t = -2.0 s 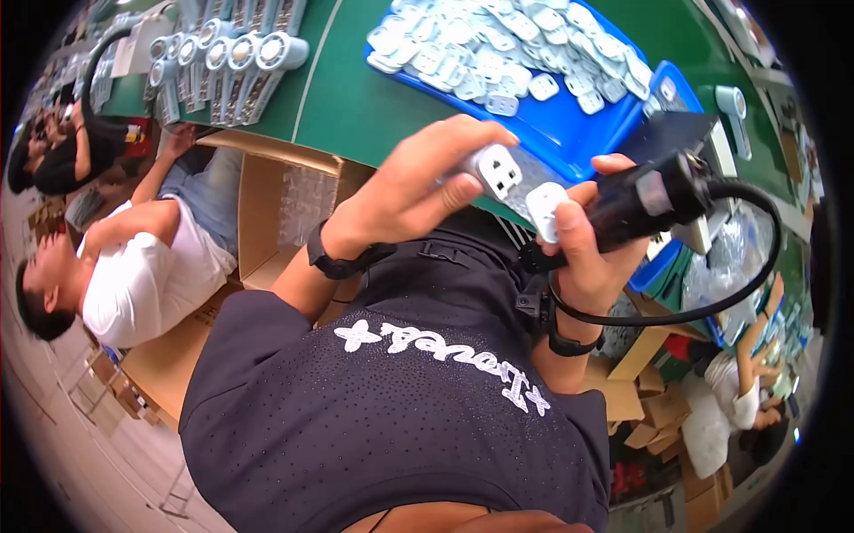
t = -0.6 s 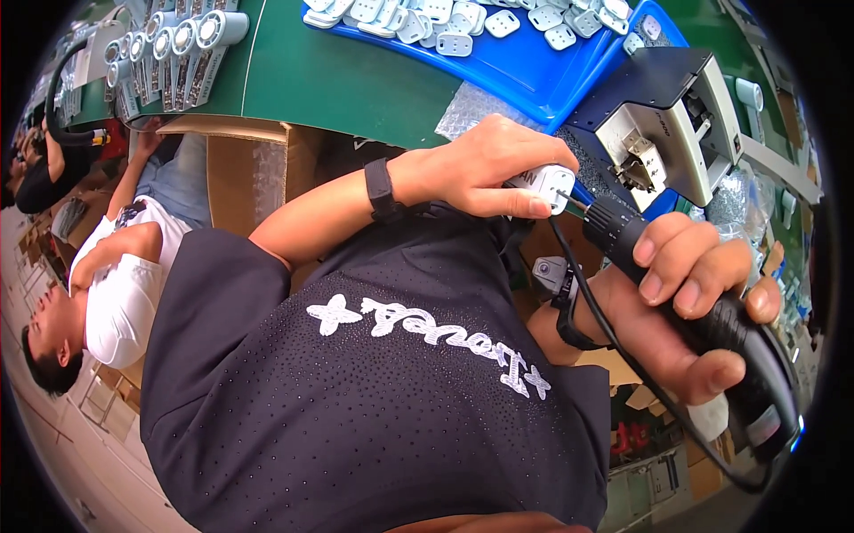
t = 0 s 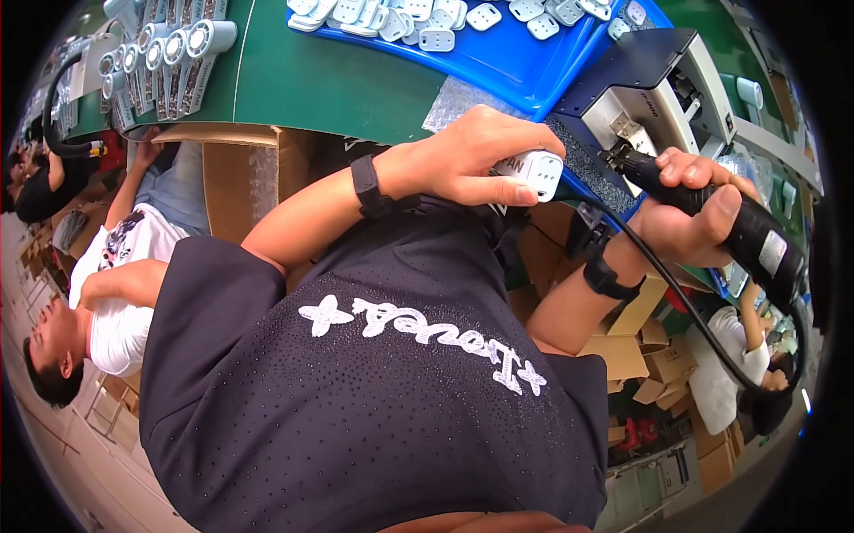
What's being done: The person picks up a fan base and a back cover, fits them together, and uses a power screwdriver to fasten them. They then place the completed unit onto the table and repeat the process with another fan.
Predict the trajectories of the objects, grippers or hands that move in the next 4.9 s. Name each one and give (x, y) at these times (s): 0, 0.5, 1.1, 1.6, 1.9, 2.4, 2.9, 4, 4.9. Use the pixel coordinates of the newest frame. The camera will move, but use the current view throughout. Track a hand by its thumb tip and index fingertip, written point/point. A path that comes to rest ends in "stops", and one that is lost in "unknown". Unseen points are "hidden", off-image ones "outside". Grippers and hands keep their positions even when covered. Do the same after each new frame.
black power screwdriver: (714, 213) (716, 211) (701, 286) (711, 251) (701, 258) outside outside (602, 147) (701, 327)
light blue handheld fan: (514, 167) (515, 166) (519, 170) (519, 174) (516, 167) (595, 70) outside stops
light blue handheld fan: hidden hidden hidden hidden hidden hidden (176, 74) (492, 161) (520, 170)
left hand: (535, 206)/(551, 161) (533, 206)/(552, 159) (532, 213)/(551, 166) (540, 215)/(560, 158) (533, 197)/(547, 141) outside outside (534, 207)/(558, 152) (539, 206)/(574, 172)
right hand: (733, 193)/(727, 164) (740, 218)/(735, 182) (750, 368)/(757, 271) (764, 360)/(775, 226) (754, 354)/(773, 236) outside outside (533, 153)/(582, 126) (713, 479)/(782, 319)

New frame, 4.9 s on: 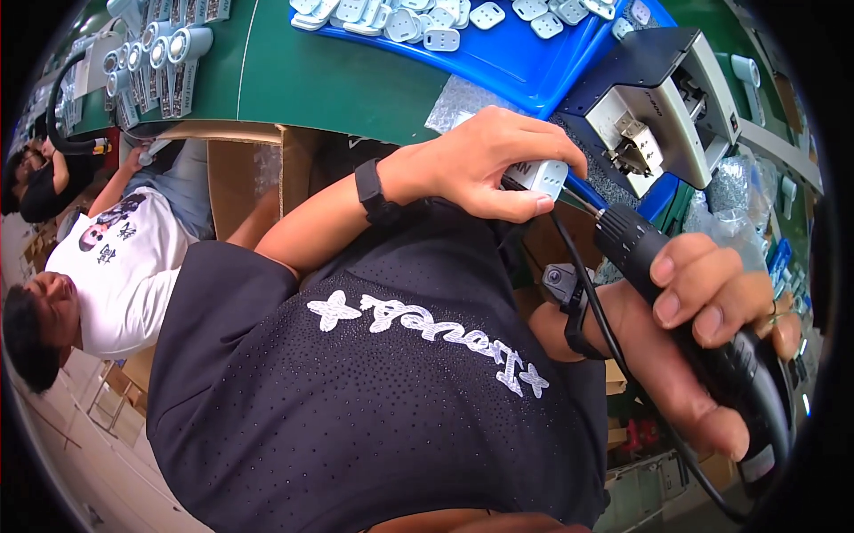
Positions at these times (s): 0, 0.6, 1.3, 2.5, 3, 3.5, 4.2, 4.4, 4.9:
black power screwdriver: (701, 333) (670, 316) (690, 322) (688, 287) (726, 215) (402, 1) (423, 2) outside (579, 71)
light blue handheld fan: (523, 171) (517, 168) (505, 165) (498, 161) outside outside stops
light blue handheld fan: hidden hidden hidden hidden hidden (210, 46) (215, 57) (199, 63) (220, 25)
small pale blue cover: (550, 180) (543, 184) (536, 182) (536, 179) outside hidden hidden hidden hidden
left hand: (542, 207)/(577, 173) (542, 218)/(565, 156) (538, 206)/(545, 152) (543, 205)/(541, 147) outside unknown
right hand: (708, 487)/(782, 328) (677, 463)/(744, 326) (710, 476)/(776, 337) (717, 443)/(758, 277) (789, 308)/(772, 152) (402, 32)/outside (431, 28)/outside (451, 27)/outside (510, 77)/(555, 30)

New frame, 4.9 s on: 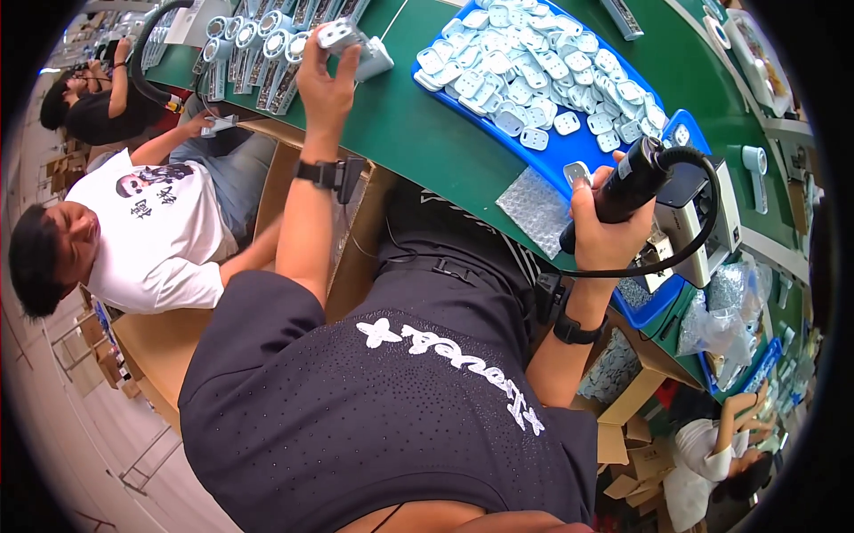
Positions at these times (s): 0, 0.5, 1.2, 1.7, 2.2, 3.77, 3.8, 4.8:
black power screwdriver: (627, 187) (638, 202) (649, 292) (647, 281) (643, 267) (688, 331) (687, 327) (709, 323)
light blue handheld fan: (354, 49) (412, 85) (575, 241) (570, 245) (572, 240) (575, 249) stops
small pale blue cover: (578, 176) (582, 182) (605, 259) (593, 251) (593, 249) (595, 257) stops
left hand: (352, 47)/(332, 29) (403, 73)/(415, 60) (569, 258)/(598, 230) (581, 271)/(604, 243) (587, 269)/(603, 237) (588, 285)/(607, 244) stops
right hand: (577, 182)/(618, 152) (578, 188)/(630, 156) (601, 274)/(653, 240) (594, 270)/(643, 230) (595, 249)/(635, 233) (711, 432)/(753, 342) (711, 424)/(750, 334) (722, 343)/(732, 304)

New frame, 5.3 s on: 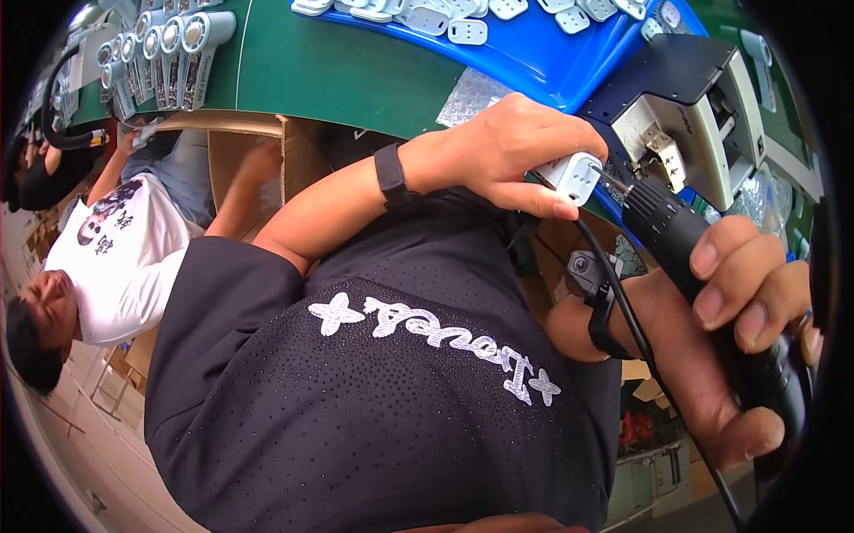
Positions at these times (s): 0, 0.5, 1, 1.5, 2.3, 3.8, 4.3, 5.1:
black power screwdriver: (727, 300) (719, 305) (729, 317) outside (561, 48) (684, 374) (677, 357) (682, 373)
light blue handheld fan: (551, 169) (541, 167) (447, 102) (491, 21) hidden hidden hidden hidden
light blue handheld fan: (201, 53) (201, 53) (201, 53) (200, 61) (197, 73) (529, 149) (523, 146) (530, 152)
small pale blue cover: (579, 179) (573, 179) (525, 146) hidden hidden hidden hidden hidden
small pale blue cover: hidden hidden hidden hidden (487, 55) (566, 186) (567, 194) (569, 194)
left hand: (572, 220)/(593, 159) (568, 223)/(586, 156) (509, 121)/(534, 98) unknown

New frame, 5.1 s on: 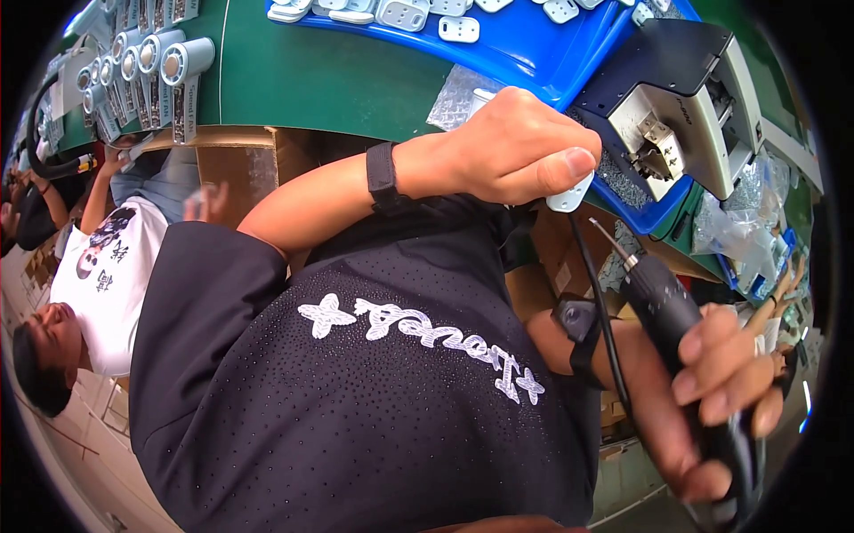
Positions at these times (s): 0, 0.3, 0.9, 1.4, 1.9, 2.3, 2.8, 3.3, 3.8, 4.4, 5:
black power screwdriver: (694, 366) (682, 353) (706, 263) outside (532, 11) (631, 182) (696, 264) (702, 353) (677, 353) (733, 243) (674, 359)
light blue handheld fan: (527, 149) (522, 149) outside outside hidden hidden hidden hidden hidden hidden hidden
light blue handheld fan: (184, 83) (184, 83) (184, 83) (184, 83) (198, 93) (411, 114) (515, 149) (518, 152) stops
small pale blue cover: (570, 191) (568, 191) outside hidden hidden hidden hidden hidden hidden hidden hidden
small pale blue cover: hidden hidden hidden hidden (449, 55) (541, 177) (538, 164) (556, 188) (567, 192) stops
left hand: (586, 166)/(569, 167) (588, 164)/(569, 167) outside unknown
right hand: (711, 493)/(788, 396) (658, 510)/(739, 427) (768, 317)/(775, 177) outside (451, 35)/outside (558, 173)/(604, 101) (688, 228)/(722, 203) (715, 456)/(763, 381) (651, 506)/(750, 419) (774, 235)/(769, 199) (650, 508)/(740, 423)

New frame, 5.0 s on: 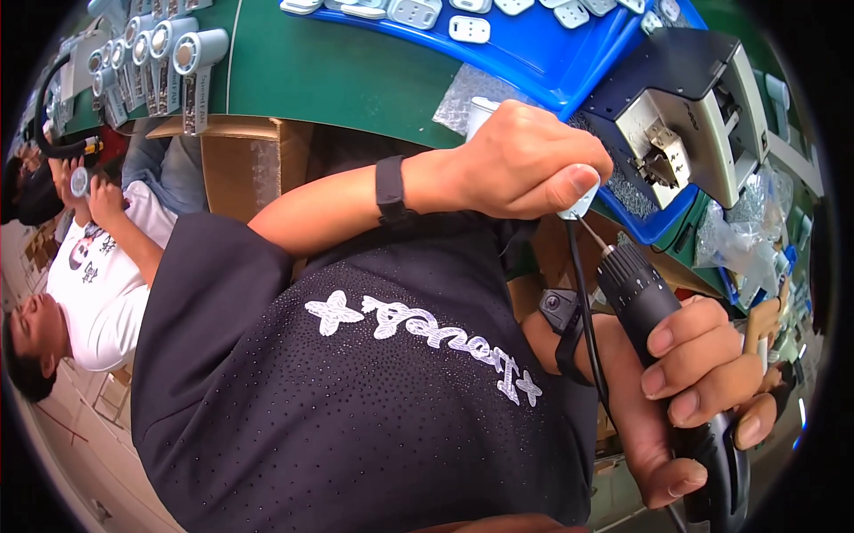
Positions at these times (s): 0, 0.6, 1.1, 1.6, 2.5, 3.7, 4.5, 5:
black power screwdriver: (681, 366) (679, 364) (692, 381) (649, 49) outside (749, 263) (682, 339) (731, 266)
light blue handheld fan: hidden (207, 71) (207, 71) (208, 74) (210, 79) (513, 160) (525, 172) (537, 174)
small pale blue cover: hidden hidden hidden hidden (525, 6) (548, 180) (563, 189) (567, 187)
right hand: (650, 522)/(747, 432) (660, 522)/(758, 421) (668, 516)/(752, 435) (576, 24)/(625, 25) outside (786, 301)/(794, 211) unknown

